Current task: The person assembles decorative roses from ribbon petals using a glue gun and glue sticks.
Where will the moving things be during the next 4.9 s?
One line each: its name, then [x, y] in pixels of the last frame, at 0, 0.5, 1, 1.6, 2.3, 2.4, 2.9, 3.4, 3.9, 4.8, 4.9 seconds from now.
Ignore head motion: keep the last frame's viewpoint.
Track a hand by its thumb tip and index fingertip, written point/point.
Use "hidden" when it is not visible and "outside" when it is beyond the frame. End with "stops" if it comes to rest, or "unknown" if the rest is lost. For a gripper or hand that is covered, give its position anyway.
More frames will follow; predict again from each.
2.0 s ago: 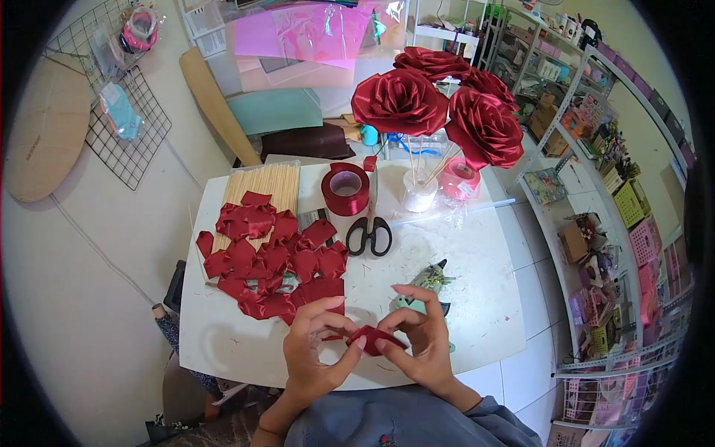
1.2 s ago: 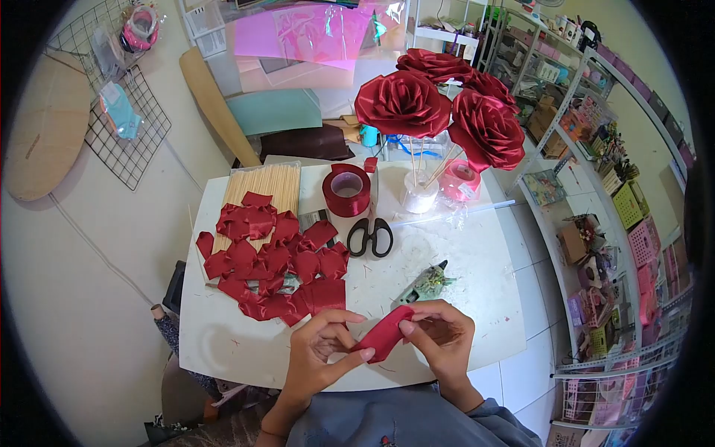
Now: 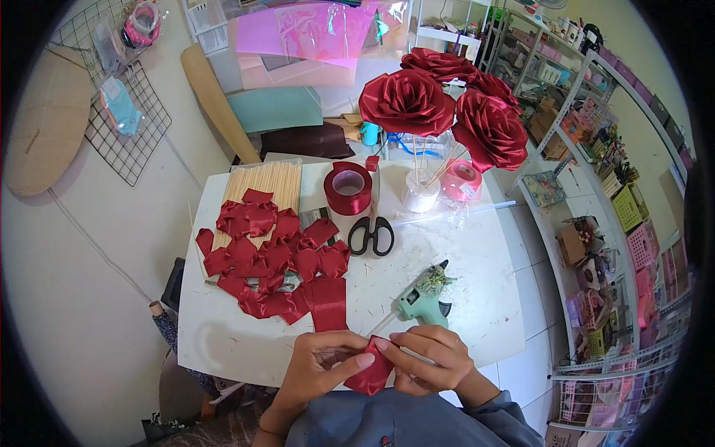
red satin ribbon petal: [371, 368] [372, 350] [385, 357] [390, 365] [381, 351] [384, 348] [367, 348] hidden hidden hidden hidden
mint green glue gun: [423, 297] [423, 297] [423, 297] [423, 297] [423, 297] [423, 297] [423, 297] [423, 298] [456, 302] stops
small folded red petal: [218, 261] [218, 261] [218, 261] [218, 261] [218, 261] [218, 261] [218, 261] [218, 261] [218, 261] [197, 268] [196, 269]
left hand: [371, 359]/[375, 348] [370, 338]/[370, 338] [392, 353]/[384, 349] [395, 351]/[392, 347] [376, 340]/[375, 341] [387, 345]/[380, 330] [363, 332]/[352, 312] [276, 248]/[275, 234] [250, 241]/[252, 212] [188, 266]/[182, 256] [191, 268]/[184, 260]
right hand: [401, 359]/[387, 343] [377, 345]/[385, 335] [388, 354]/[391, 346] [397, 355]/[401, 347] [388, 354]/[388, 345] [389, 352]/[389, 344] [386, 358]/[391, 344] [424, 329]/[448, 302] [437, 332]/[447, 312] [437, 323]/[444, 299] [432, 326]/[441, 303]

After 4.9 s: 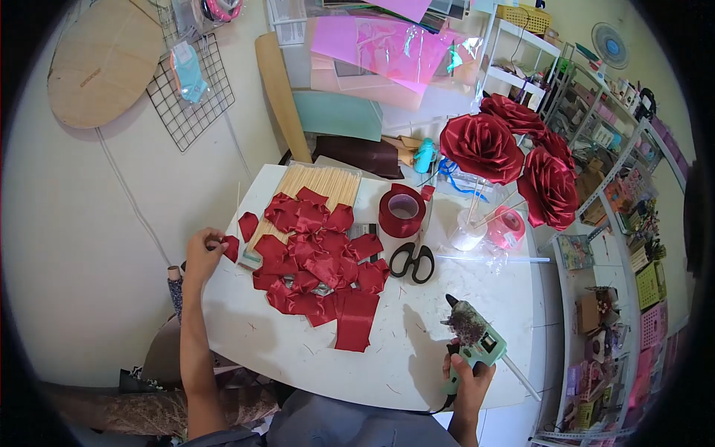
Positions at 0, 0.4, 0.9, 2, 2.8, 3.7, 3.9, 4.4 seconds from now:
mint green glue gun: [475, 337] [476, 340] [477, 341] [479, 342] [476, 350] [460, 353] stops
red satin ribbon piece: [355, 321] [355, 321] [355, 321] [355, 321] [372, 327] [406, 336] [407, 337] [389, 304]
left hand: [226, 246]/[222, 237] [208, 236]/[205, 232] [241, 224]/[238, 208] [351, 311]/[331, 306] [366, 316]/[352, 311] [402, 342]/[408, 314] [404, 342]/[410, 316] [387, 327]/[380, 283]
right hand: [450, 359]/[462, 340] [444, 360]/[463, 343] [445, 359]/[462, 343] [445, 361]/[457, 347] [441, 366]/[450, 351] [428, 371]/[440, 354] [430, 367]/[437, 359] [428, 374]/[436, 358]

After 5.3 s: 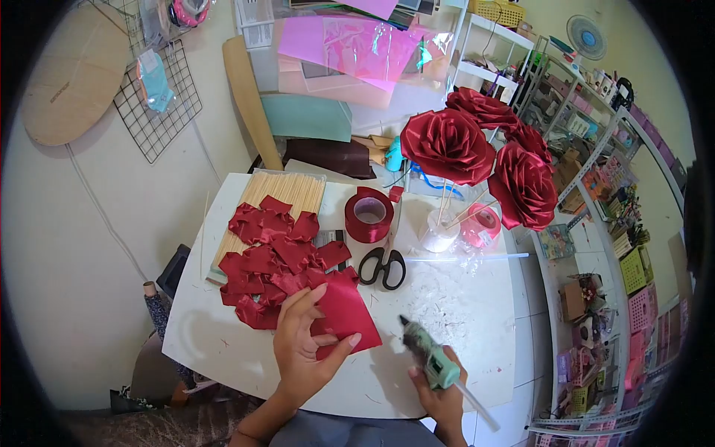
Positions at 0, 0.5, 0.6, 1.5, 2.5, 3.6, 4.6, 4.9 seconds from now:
mint green glue gun: [431, 355] [418, 334] stops
red satin ribbon piece: [347, 313] [388, 355] [398, 360] [389, 369] [386, 380] [386, 376] [389, 361] [385, 365]
left hand: [355, 336]/[324, 287] [383, 361]/[384, 320] [391, 363]/[396, 325] [390, 375]/[399, 336] [389, 366]/[402, 348] [386, 363]/[401, 346] [381, 369]/[384, 320] [378, 373]/[388, 327]
right hand: [409, 371]/[420, 361] [444, 358]/[459, 336] [433, 359]/[444, 339] [412, 367]/[404, 354] [404, 364]/[427, 326] [414, 355]/[423, 336] [399, 386]/[400, 375] [396, 394]/[394, 386]

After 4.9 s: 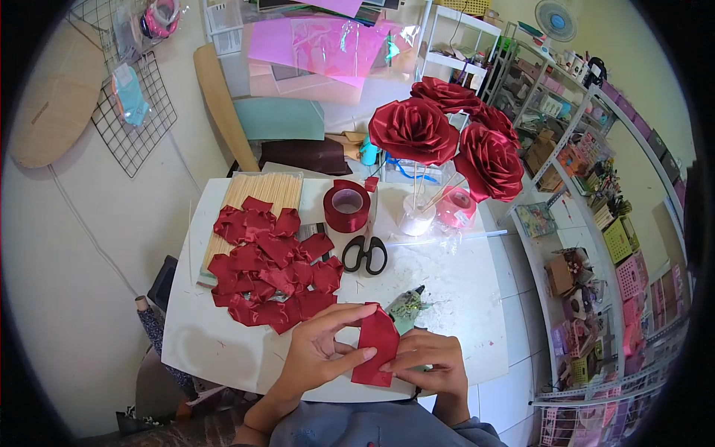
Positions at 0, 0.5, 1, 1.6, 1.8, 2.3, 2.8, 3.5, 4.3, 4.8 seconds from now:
red satin ribbon piece: [377, 345] [374, 335] [374, 328] [366, 325] [375, 328] [375, 329] [375, 328] [369, 350] [392, 334] [360, 325]
left hand: [371, 352]/[374, 306] [368, 346]/[364, 303] [372, 347]/[365, 301] [367, 340]/[344, 292] [374, 344]/[357, 297] [374, 343]/[354, 295] [374, 344]/[357, 296] [350, 341]/[314, 284] [372, 357]/[360, 306] [360, 339]/[365, 308]
right hand: [391, 372]/[388, 364] [381, 365]/[387, 354] [379, 355]/[390, 340] [393, 355]/[382, 350] [383, 343]/[371, 345] [388, 341]/[376, 352] [387, 339]/[373, 345] [385, 357]/[392, 371] [412, 329]/[413, 328] [391, 355]/[423, 325]

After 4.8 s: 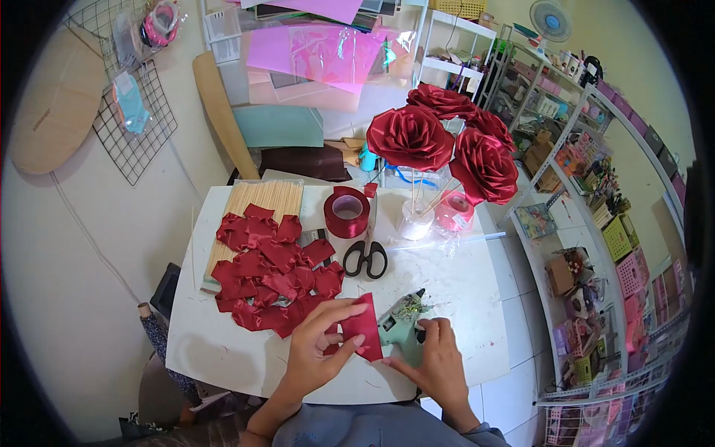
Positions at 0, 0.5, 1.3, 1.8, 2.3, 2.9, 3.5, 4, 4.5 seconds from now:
mint green glue gun: [402, 322] [450, 337] [404, 350] [418, 349] [403, 355] [406, 320] [413, 308] stops
red satin ribbon piece: [362, 327] [345, 319] [350, 322] [343, 319] [344, 322] [344, 327] [383, 351] [376, 349] [380, 354]
left hand: [362, 341]/[366, 311] [344, 323]/[338, 295] [352, 326]/[355, 301] [340, 323]/[332, 294] unknown
right hand: [393, 356]/[424, 327] [414, 362]/[414, 341] [379, 368]/[384, 354] [394, 365]/[399, 354] [380, 376]/[389, 364] [408, 346]/[429, 321] [399, 332]/[395, 324] [395, 335]/[391, 327] [384, 339]/[385, 326]

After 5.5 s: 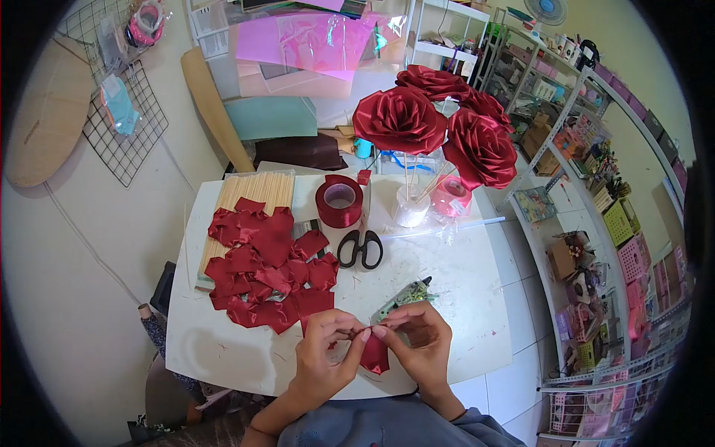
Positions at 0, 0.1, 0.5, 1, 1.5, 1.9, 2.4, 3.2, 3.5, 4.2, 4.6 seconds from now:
red satin ribbon piece: [374, 350] [374, 349] [372, 342] [391, 321] [385, 330] [379, 344] [374, 361] [366, 350] [365, 357] [369, 360] [266, 299]
left hand: [363, 334]/[345, 316] [364, 334]/[344, 316] [361, 331]/[343, 317] [370, 347]/[346, 318] [381, 355]/[365, 321] [372, 347]/[371, 338] [370, 354]/[375, 340] [363, 338]/[362, 336] [371, 344]/[369, 340] [364, 349]/[359, 346] [248, 285]/[243, 288]
right hand: [378, 332]/[389, 314] [377, 332]/[390, 318] [382, 328]/[398, 298] [387, 330]/[416, 288] [399, 324]/[398, 306] [390, 332]/[388, 316] [396, 351]/[382, 339] [377, 342]/[398, 309] [375, 347]/[394, 315] [376, 355]/[398, 312] [431, 321]/[447, 301]

